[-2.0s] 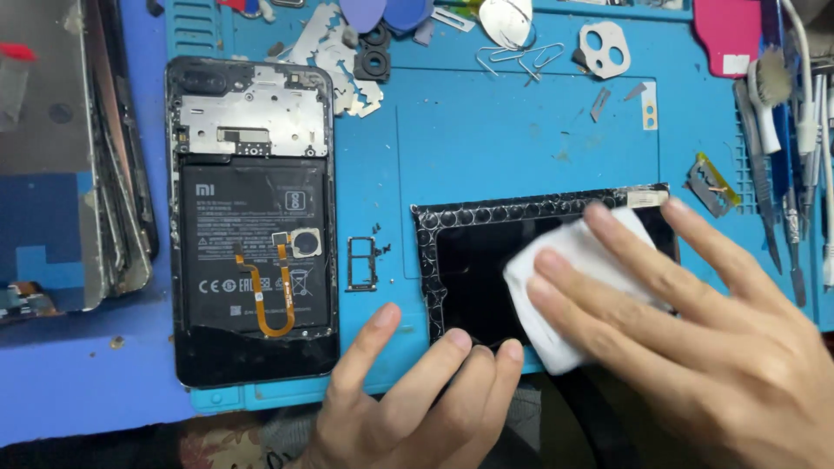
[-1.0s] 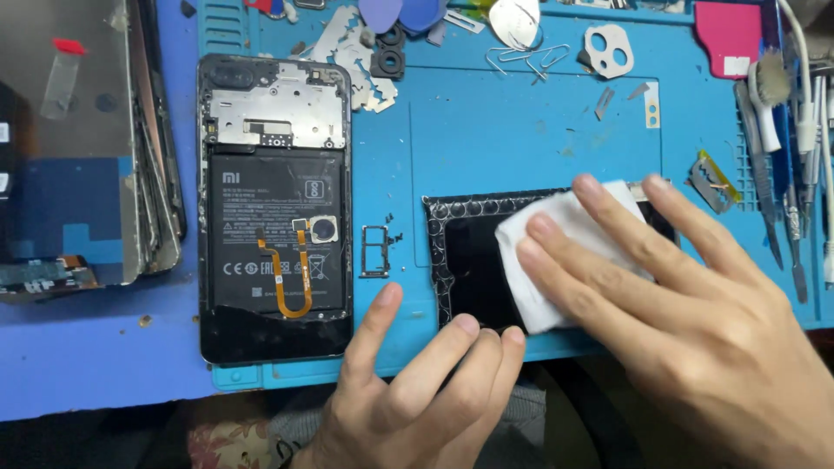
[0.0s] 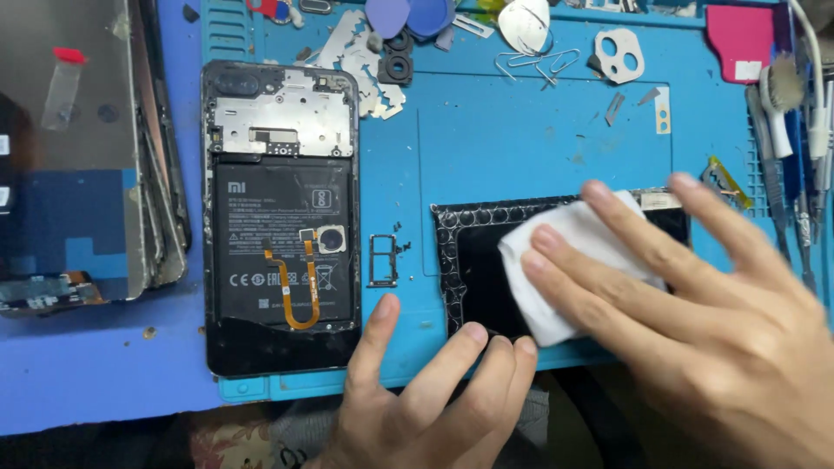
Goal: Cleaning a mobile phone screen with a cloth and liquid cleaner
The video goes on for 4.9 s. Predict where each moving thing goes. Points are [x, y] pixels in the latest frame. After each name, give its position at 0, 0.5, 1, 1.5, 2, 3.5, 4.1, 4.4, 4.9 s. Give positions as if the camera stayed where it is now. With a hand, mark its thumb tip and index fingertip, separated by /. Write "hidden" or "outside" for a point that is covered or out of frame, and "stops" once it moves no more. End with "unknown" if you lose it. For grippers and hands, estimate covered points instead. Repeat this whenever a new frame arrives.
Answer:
white cleaning cloth: [576, 267] [598, 259] [653, 249] [636, 274] [635, 302] [581, 318] [618, 292] [607, 271] [652, 291]
black phone screen panel: [573, 274] [573, 274] [573, 274] [568, 279] [591, 308] [561, 292] [568, 289] [572, 288] [579, 295]
left hand: [520, 367]/[531, 346] [536, 377]/[533, 348] [505, 340]/[467, 223] [505, 366]/[462, 222] [558, 400]/[462, 237] [508, 355]/[463, 228] [494, 360]/[467, 228] [495, 358]/[469, 231] [503, 355]/[475, 222]
right hand: [632, 312]/[540, 250] [666, 289]/[558, 243] [746, 308]/[628, 225] [672, 340]/[576, 263] [611, 369]/[576, 283] [584, 366]/[530, 302] [625, 346]/[563, 283] [629, 343]/[561, 280] [707, 383]/[601, 287]

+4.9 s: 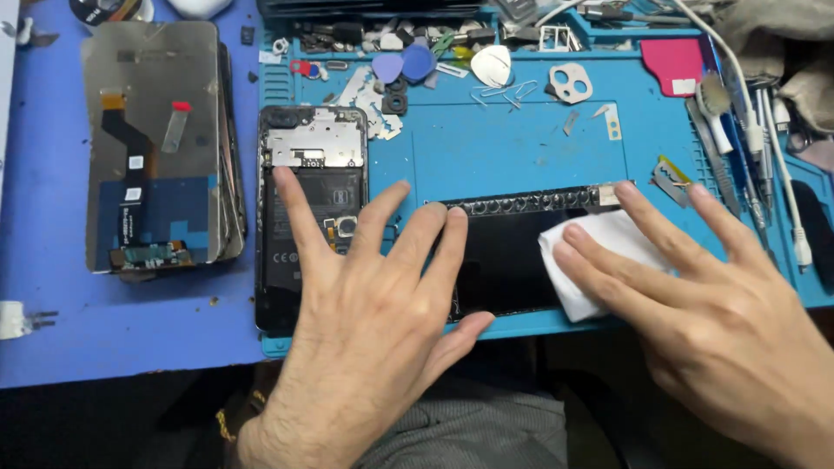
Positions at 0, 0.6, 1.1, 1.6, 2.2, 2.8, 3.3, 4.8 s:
white cleaning cloth: [602, 263] [563, 301] [539, 306] [536, 325] [724, 300] [748, 332] [634, 359] outside
black phone screen panel: [537, 263] [548, 255] [557, 255] [564, 228] [552, 236] [549, 245] stops
left hand: [488, 320]/[453, 211] [478, 323]/[445, 210] [465, 328]/[443, 218] [468, 319]/[437, 229] [509, 333]/[447, 220] [488, 326]/[481, 204] [606, 367]/[566, 351] [189, 441]/[194, 458]
right hand: [664, 344]/[553, 256] [629, 337]/[537, 279] [589, 338]/[514, 291] [580, 376]/[510, 319] [746, 296]/[733, 241] [702, 325]/[730, 297] [597, 361]/[624, 267] outside

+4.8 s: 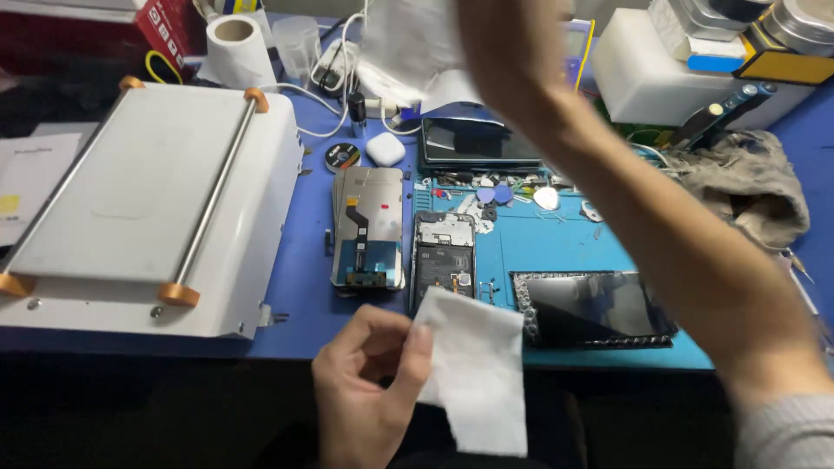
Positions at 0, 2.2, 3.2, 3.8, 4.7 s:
white cleaning cloth: [474, 369] [460, 351] [679, 370] [747, 343] [671, 338]
black phone screen panel: [593, 307] [593, 307] [593, 307] [593, 307] [593, 331]
clear spray bottle: [420, 46] [303, 83] [390, 102] hidden hidden
left hand: [429, 332]/[419, 352] [424, 337]/[424, 346] [637, 356]/[638, 353] [586, 346]/[578, 264] [567, 348]/[567, 269]
right hand: outside/[483, 12] [283, 19]/[280, 38] [661, 368]/[656, 362] [721, 337]/[738, 322] [694, 364]/[642, 328]

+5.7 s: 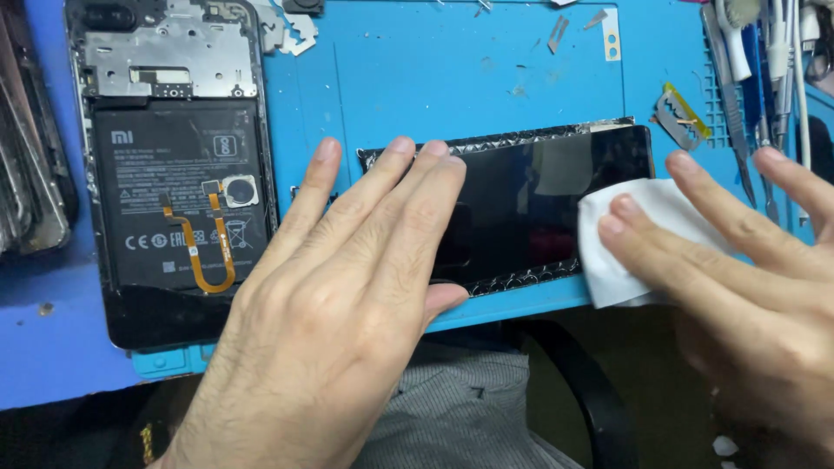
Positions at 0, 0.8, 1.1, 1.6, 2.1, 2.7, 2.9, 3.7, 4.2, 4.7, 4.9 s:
white cleaning cloth: [645, 242] [608, 248] [582, 256] [586, 258] [637, 255] [589, 234] [646, 249] [637, 272] [608, 215] [625, 180] [608, 228]
black phone screen panel: [524, 208] [522, 198] [521, 197] [520, 197] [517, 206] [514, 196] [528, 202] [509, 237] [500, 223] [515, 208] [510, 212]
left hand: [461, 283]/[453, 167] [461, 279]/[454, 190] [464, 282]/[459, 183] [456, 287]/[459, 161] [457, 289]/[457, 165] [463, 286]/[461, 160] [465, 292]/[466, 167] [463, 292]/[453, 119] [473, 291]/[442, 115] [453, 291]/[422, 80] [446, 293]/[423, 85]
right hand: [654, 299]/[588, 227] [645, 298]/[567, 236] [628, 295]/[557, 240] [615, 300]/[549, 247] [660, 309]/[581, 241] [619, 288]/[555, 240] [659, 293]/[589, 234] [644, 331]/[598, 261] [596, 299]/[566, 231] [591, 266]/[560, 196] [602, 278]/[557, 217]

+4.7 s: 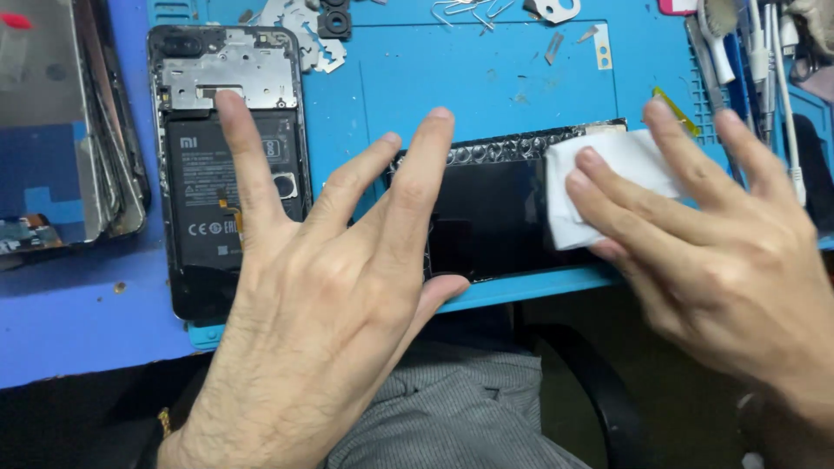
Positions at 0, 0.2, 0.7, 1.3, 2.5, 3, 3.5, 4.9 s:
white cleaning cloth: [612, 186] [598, 229] [602, 229] [599, 194] [558, 230] [533, 216] [511, 222] [543, 197]
left hand: [461, 286]/[432, 106] [456, 288]/[434, 109] [457, 291]/[426, 112] [460, 292]/[427, 115] [454, 297]/[427, 124] [454, 290]/[419, 117] [456, 295]/[416, 113] [458, 295]/[403, 113]
right hand: [586, 264]/[555, 201] [595, 274]/[553, 220] [601, 284]/[552, 229] [578, 273]/[540, 211] [578, 274]/[533, 218] [552, 268]/[510, 208] [540, 269]/[492, 212] [549, 249]/[493, 198]

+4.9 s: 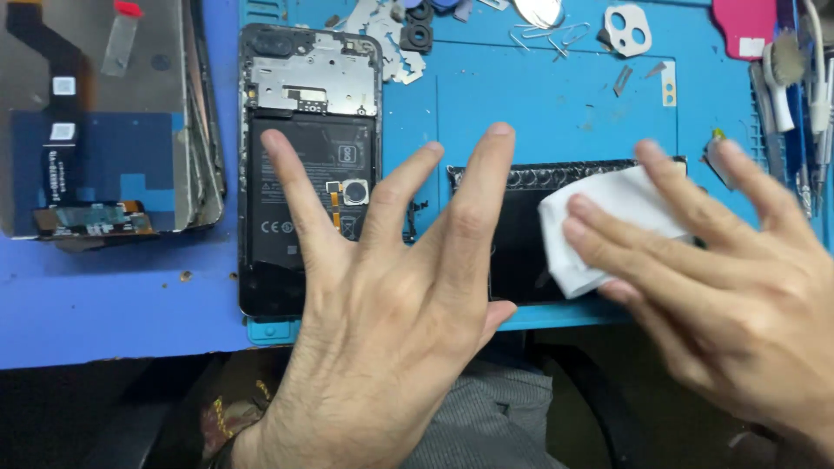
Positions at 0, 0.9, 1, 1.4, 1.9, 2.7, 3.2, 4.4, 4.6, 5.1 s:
white cleaning cloth: [610, 228] [553, 239] [579, 237] [552, 231] [555, 233] [566, 237] [557, 248] [552, 209] [578, 215] [576, 209]
black phone screen panel: [586, 245] [591, 247] [589, 246] [594, 246] [598, 243] [596, 244] [597, 247] stops
left hand: [508, 314]/[504, 138] [511, 302]/[510, 120] [514, 308]/[509, 121] [513, 304]/[510, 115] [508, 306]/[508, 114] [518, 323]/[506, 115] [517, 330]/[503, 122] [522, 321]/[509, 132] [515, 323]/[501, 128] [514, 321]/[500, 137]
right hand: [608, 279]/[558, 224] [573, 302]/[522, 243] [589, 289]/[536, 236] [565, 292]/[518, 237] [570, 292]/[517, 242] [574, 288]/[521, 236] [565, 303]/[510, 242] [562, 283]/[513, 227] stops

